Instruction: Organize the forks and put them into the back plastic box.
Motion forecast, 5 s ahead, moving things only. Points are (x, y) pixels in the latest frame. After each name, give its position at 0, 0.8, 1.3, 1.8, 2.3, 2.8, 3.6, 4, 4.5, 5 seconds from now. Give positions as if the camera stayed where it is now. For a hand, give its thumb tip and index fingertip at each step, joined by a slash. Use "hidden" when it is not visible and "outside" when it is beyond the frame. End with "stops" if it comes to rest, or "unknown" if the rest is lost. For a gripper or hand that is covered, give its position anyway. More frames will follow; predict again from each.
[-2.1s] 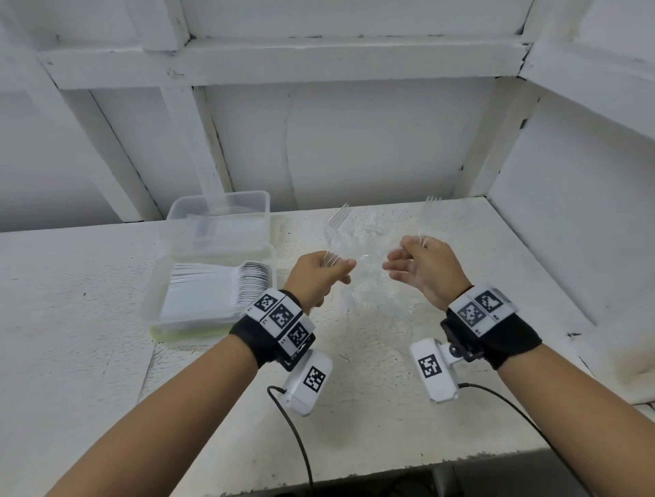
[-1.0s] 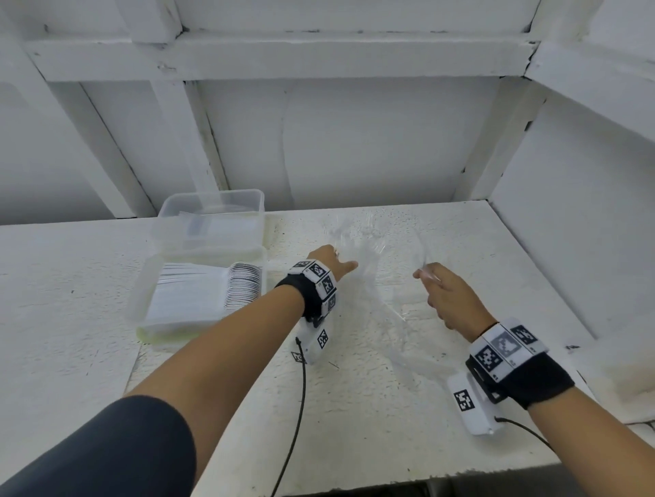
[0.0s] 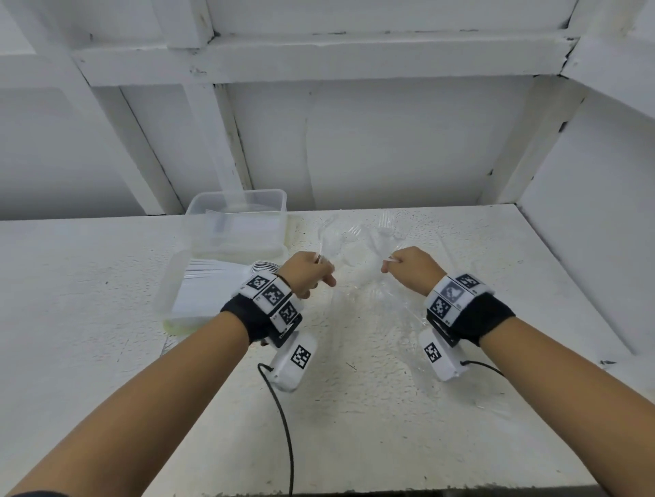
bunch of clear plastic forks: (319, 261) (226, 290) (250, 285) (285, 287) (276, 284) (287, 287) (290, 308) (305, 317) (287, 296) (288, 297)
small bunch of clear plastic forks: (390, 258) (360, 262) (341, 264) (357, 243) (328, 245) (312, 248) (324, 241) (324, 249) (322, 261) (314, 272)
left hand: (329, 266)/(329, 272) (242, 268)/(242, 271) (268, 262)/(269, 265) (301, 278)/(307, 283) (274, 267)/(297, 289) (293, 277)/(301, 280) (294, 276)/(322, 302) (310, 295)/(336, 303) (291, 275)/(302, 278) (292, 276)/(306, 276)
right hand: (384, 265)/(386, 277) (315, 266)/(318, 270) (336, 255)/(338, 258) (337, 236)/(343, 249) (318, 257)/(327, 267) (292, 259)/(308, 276) (316, 249)/(319, 256) (311, 259)/(307, 252) (311, 267)/(310, 272) (298, 272)/(300, 266)

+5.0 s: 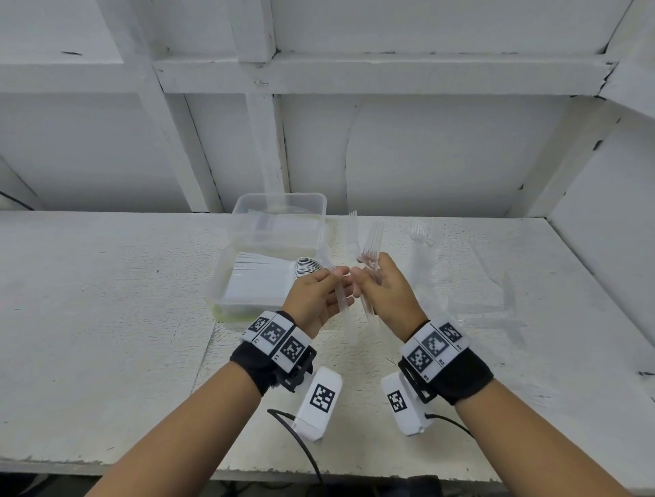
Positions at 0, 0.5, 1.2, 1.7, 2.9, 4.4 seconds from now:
bunch of clear plastic forks: (339, 289) (349, 293) (349, 296) (351, 293) (336, 277) (283, 224)
left hand: (343, 269)/(356, 271) (346, 278)/(356, 281) (348, 276)/(356, 280) (354, 274)/(356, 278) (337, 255)/(348, 258) (279, 234)/(270, 221)
right hand: (351, 266)/(352, 260) (350, 274)/(356, 267) (358, 278)/(349, 266) (359, 269)/(353, 261) (345, 266)/(332, 298) (299, 219)/(292, 214)

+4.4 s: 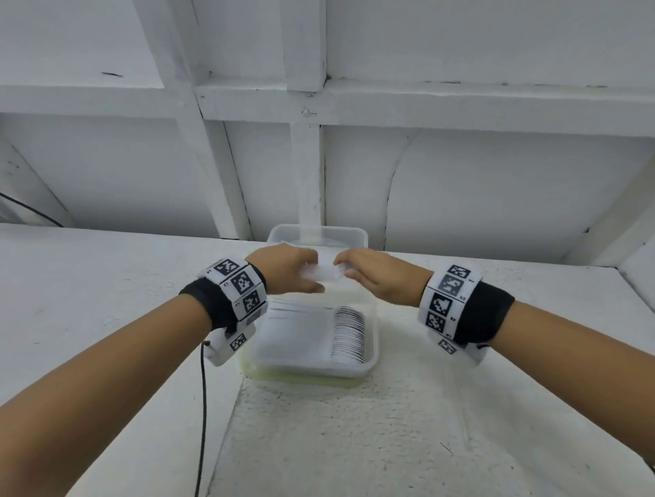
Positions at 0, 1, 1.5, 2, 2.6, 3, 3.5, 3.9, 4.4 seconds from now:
bunch of clear plastic forks: (325, 273) (295, 256) (297, 256) hidden hidden hidden hidden hidden hidden
second bunch of clear plastic forks: hidden hidden hidden hidden hidden (414, 316) (426, 321) (420, 326) (412, 333)
left hand: (321, 284)/(309, 266) (264, 259)/(264, 259) (261, 252)/(257, 250) (407, 257)/(404, 260) (439, 344)/(429, 354) (418, 318)/(417, 326) (427, 333)/(423, 345) (442, 360)/(434, 364) (413, 326)/(421, 338)
right hand: (344, 269)/(336, 260) (325, 271)/(326, 267) (327, 253)/(328, 256) (434, 288)/(426, 288) (492, 366)/(487, 370) (456, 350)/(460, 355) (494, 360)/(491, 368) (532, 348)/(517, 344) (474, 284)/(470, 292)

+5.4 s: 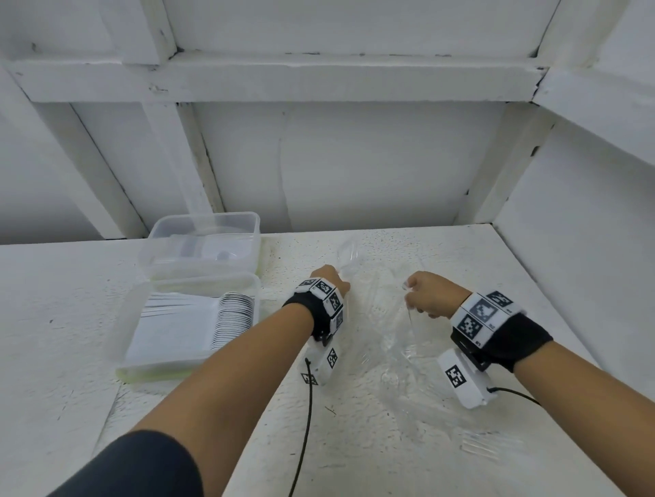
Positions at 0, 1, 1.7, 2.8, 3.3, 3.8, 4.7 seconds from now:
second bunch of clear plastic forks: (345, 264) (296, 253) (277, 291) (284, 315) (279, 298) (285, 302) (288, 304)
second small bunch of clear plastic forks: (407, 292) hidden (324, 260) (332, 266) (310, 275) (306, 273) (298, 286)
left hand: (344, 286)/(337, 290) (300, 265)/(308, 275) (285, 295)/(283, 319) (284, 298)/(299, 324) (287, 299)/(297, 308) (291, 301)/(301, 308) (288, 303)/(297, 316)
right hand: (411, 302)/(407, 291) (343, 293)/(334, 270) (304, 265)/(306, 280) (298, 267)/(311, 273) (306, 288)/(304, 279) (307, 288)/(304, 268) (287, 279)/(295, 289)

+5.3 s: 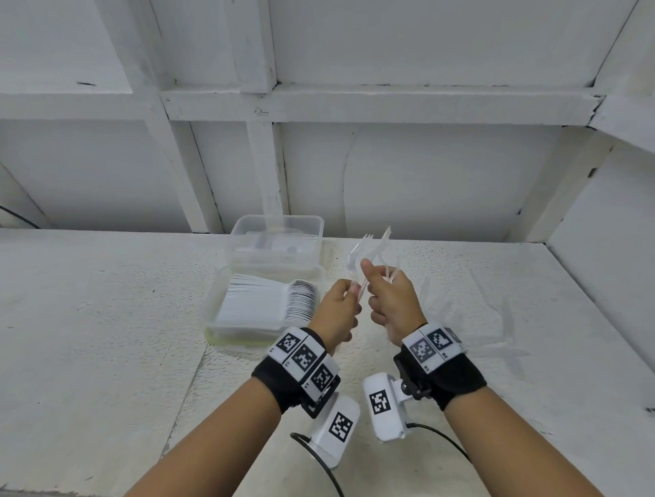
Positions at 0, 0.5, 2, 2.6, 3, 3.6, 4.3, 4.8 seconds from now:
second bunch of clear plastic forks: (358, 275) (360, 286) (340, 279) (334, 283) (331, 281) (335, 278) (326, 266) (335, 277)
second small bunch of clear plastic forks: (383, 258) (395, 254) (361, 263) (360, 257) (369, 252) hidden hidden hidden
left hand: (356, 282)/(364, 289) (366, 286)/(372, 296) (349, 281)/(350, 280) (346, 287)/(352, 285) (343, 285)/(345, 281) (344, 287)/(346, 286) (326, 281)/(335, 284) (329, 266)/(335, 302)
right hand: (363, 258)/(371, 270) (367, 258)/(374, 259) (351, 266)/(346, 268) (353, 259)/(338, 267) (373, 242)/(359, 247) (340, 252)/(339, 276) (348, 237)/(356, 222) (334, 262)/(332, 240)

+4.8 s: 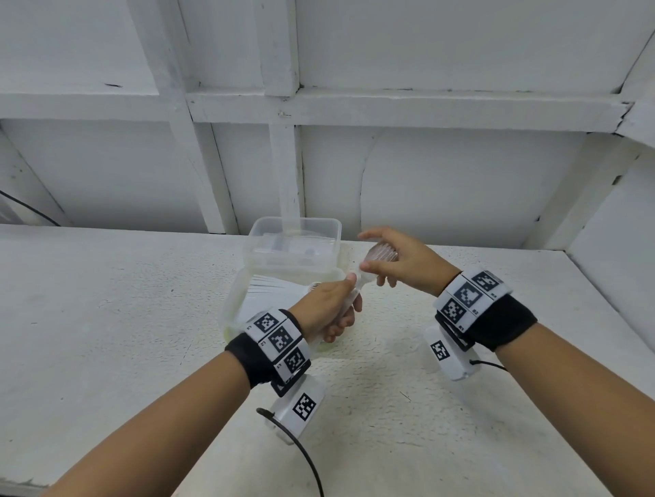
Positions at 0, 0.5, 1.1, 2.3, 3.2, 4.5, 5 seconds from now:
second bunch of clear plastic forks: (360, 281) (357, 284) (300, 241) (274, 242) (274, 242) hidden hidden
left hand: (355, 269)/(360, 306) (351, 306)/(331, 314) (297, 243)/(289, 231) (251, 242)/(249, 246) (251, 242)/(250, 245) (411, 347)/(406, 348) (376, 357)/(381, 348)
right hand: (359, 265)/(357, 244) (373, 263)/(371, 258) (318, 242)/(313, 234) (294, 252)/(296, 244) (300, 240)/(298, 244) (458, 334)/(449, 330) (418, 306)/(408, 301)

